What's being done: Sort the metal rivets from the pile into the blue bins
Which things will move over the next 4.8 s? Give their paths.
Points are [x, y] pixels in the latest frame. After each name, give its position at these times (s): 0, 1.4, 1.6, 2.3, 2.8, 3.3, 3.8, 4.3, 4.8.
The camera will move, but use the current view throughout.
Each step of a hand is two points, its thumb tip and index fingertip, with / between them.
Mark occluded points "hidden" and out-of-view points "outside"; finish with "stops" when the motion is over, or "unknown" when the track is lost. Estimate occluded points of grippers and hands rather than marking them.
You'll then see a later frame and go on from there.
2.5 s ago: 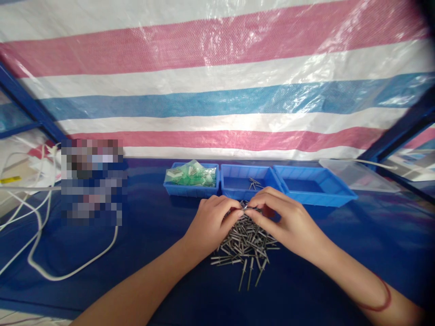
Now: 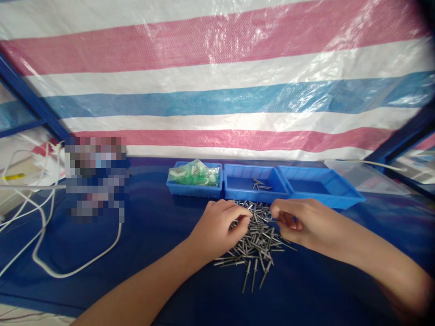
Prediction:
metal rivet: hidden [249, 186] [246, 179] [237, 183] stops
metal rivet: hidden hidden hidden hidden [244, 204] [247, 207] [249, 213] hidden hidden
left hand: [248, 221]/[252, 221] [242, 210]/[243, 205] [237, 209]/[242, 202] [239, 212]/[239, 214] [240, 204]/[242, 203] [245, 210]/[248, 210] [246, 214]/[250, 214] [242, 203]/[242, 204] [217, 208]/[222, 209]
right hand: [284, 226]/[280, 228] [258, 193]/[253, 191] [260, 184]/[258, 180] [253, 215]/[250, 216] [249, 217]/[243, 218] [249, 218]/[251, 227] [257, 217]/[265, 228] [250, 178]/[258, 184] [249, 206]/[259, 218]

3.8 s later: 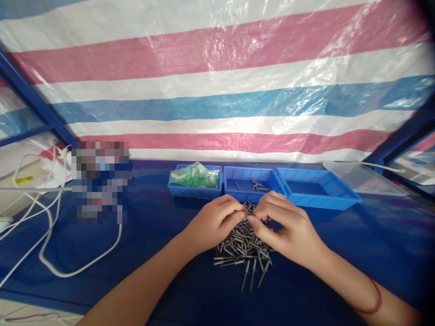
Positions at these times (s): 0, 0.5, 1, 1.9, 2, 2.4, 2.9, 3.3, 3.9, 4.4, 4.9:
metal rivet: hidden hidden hidden hidden hidden [234, 209] [236, 207] [238, 208] [260, 176] hidden hidden
left hand: [245, 214]/[249, 214] [241, 204]/[241, 206] [217, 209]/[222, 210] [228, 211]/[225, 215] [227, 209]/[225, 212] [229, 205]/[230, 209] [232, 204]/[233, 209] [232, 205]/[234, 211] [232, 210]/[236, 204] [228, 210]/[231, 208] [226, 211]/[231, 208]
right hand: [255, 217]/[262, 228] [249, 180]/[257, 186] [248, 207]/[258, 219] [237, 223]/[248, 235] [239, 219]/[243, 227] [240, 215]/[236, 219] [241, 213]/[238, 216] [243, 216]/[242, 215] [260, 184]/[263, 181] [248, 206]/[246, 209] [245, 211]/[244, 217]

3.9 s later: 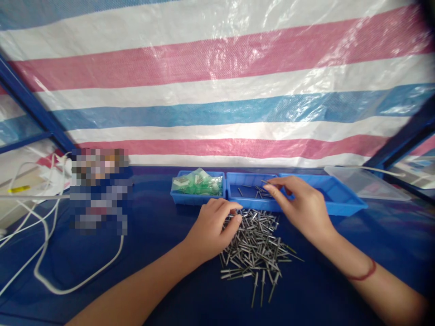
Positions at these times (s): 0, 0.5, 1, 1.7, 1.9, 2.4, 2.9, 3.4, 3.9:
metal rivet: hidden hidden hidden hidden hidden hidden [246, 219] [242, 211] [260, 189]
left hand: [238, 218]/[242, 212] [234, 218]/[236, 215] [231, 219]/[235, 216] [225, 221]/[234, 212] [215, 217]/[224, 217] [219, 214]/[220, 219] [247, 226]/[242, 231] [239, 216]/[237, 219] [232, 223]/[234, 226]
right hand: [266, 191]/[268, 187] [255, 214]/[252, 217] [251, 219]/[250, 226] [248, 221]/[249, 228] [248, 222]/[250, 230] [246, 224]/[244, 223] [251, 223]/[251, 231] [253, 216]/[246, 216] [263, 197]/[260, 191]

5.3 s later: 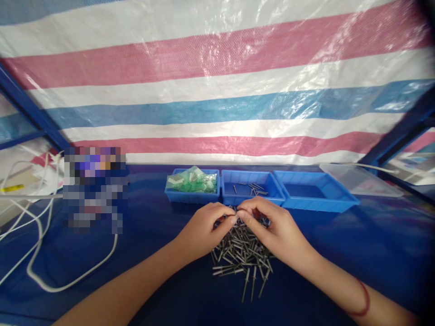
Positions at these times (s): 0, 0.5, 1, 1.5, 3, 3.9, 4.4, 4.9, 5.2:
metal rivet: [237, 213] [234, 213] [260, 180] hidden hidden hidden hidden hidden hidden
metal rivet: hidden hidden hidden hidden hidden [238, 214] [242, 197] hidden hidden
left hand: [236, 219]/[237, 223] [231, 217]/[230, 219] [228, 216]/[231, 215] [232, 227]/[234, 228] [233, 232]/[235, 227] [237, 222]/[236, 223] [234, 217]/[233, 211] [234, 228]/[232, 227] [234, 228]/[232, 227]
right hand: [242, 214]/[243, 219] [243, 217]/[239, 220] [263, 188]/[262, 190] [248, 232]/[236, 242] [241, 234]/[240, 235] [244, 219]/[241, 220] [252, 205]/[247, 205] [255, 209]/[256, 213] [248, 220]/[250, 227]

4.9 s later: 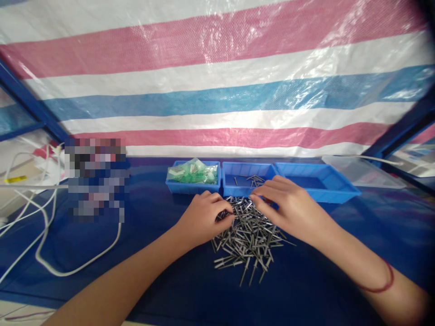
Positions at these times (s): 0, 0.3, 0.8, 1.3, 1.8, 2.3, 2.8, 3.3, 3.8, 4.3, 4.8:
metal rivet: hidden hidden [236, 215] [236, 204] [237, 203] [238, 202] hidden hidden hidden hidden hidden
left hand: [234, 217]/[232, 216] [233, 218]/[232, 217] [230, 213]/[227, 215] [235, 207]/[232, 208] [233, 202]/[233, 205] [231, 201]/[235, 208] [238, 215]/[241, 206] [233, 213]/[239, 212] [235, 217]/[240, 218] [244, 220]/[243, 209] [240, 220]/[241, 209]
right hand: [255, 198]/[255, 202] [247, 209]/[249, 216] [241, 217]/[246, 225] [240, 211]/[236, 214] [239, 208]/[238, 212] [244, 210]/[240, 207] [266, 176]/[269, 173] [272, 215]/[268, 222] [271, 219]/[272, 228] [256, 214]/[257, 221] [252, 208]/[250, 211]

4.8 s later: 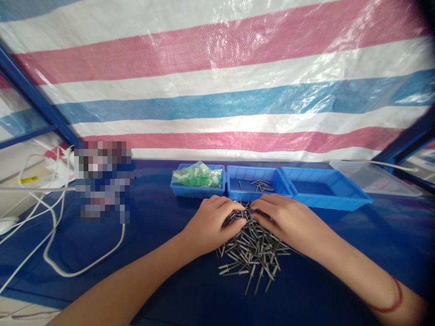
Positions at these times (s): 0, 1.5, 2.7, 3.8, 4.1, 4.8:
metal rivet: hidden hidden [243, 208] [267, 179] hidden hidden
left hand: [246, 225]/[246, 214] [257, 267]/[259, 221] [243, 212]/[243, 211] [243, 213]/[244, 204] [268, 304]/[267, 227] [262, 270]/[256, 220]
right hand: [258, 213]/[256, 217] [273, 225]/[274, 229] [247, 214]/[244, 214] [267, 187]/[267, 185] [280, 222]/[285, 230] [286, 228]/[279, 234]

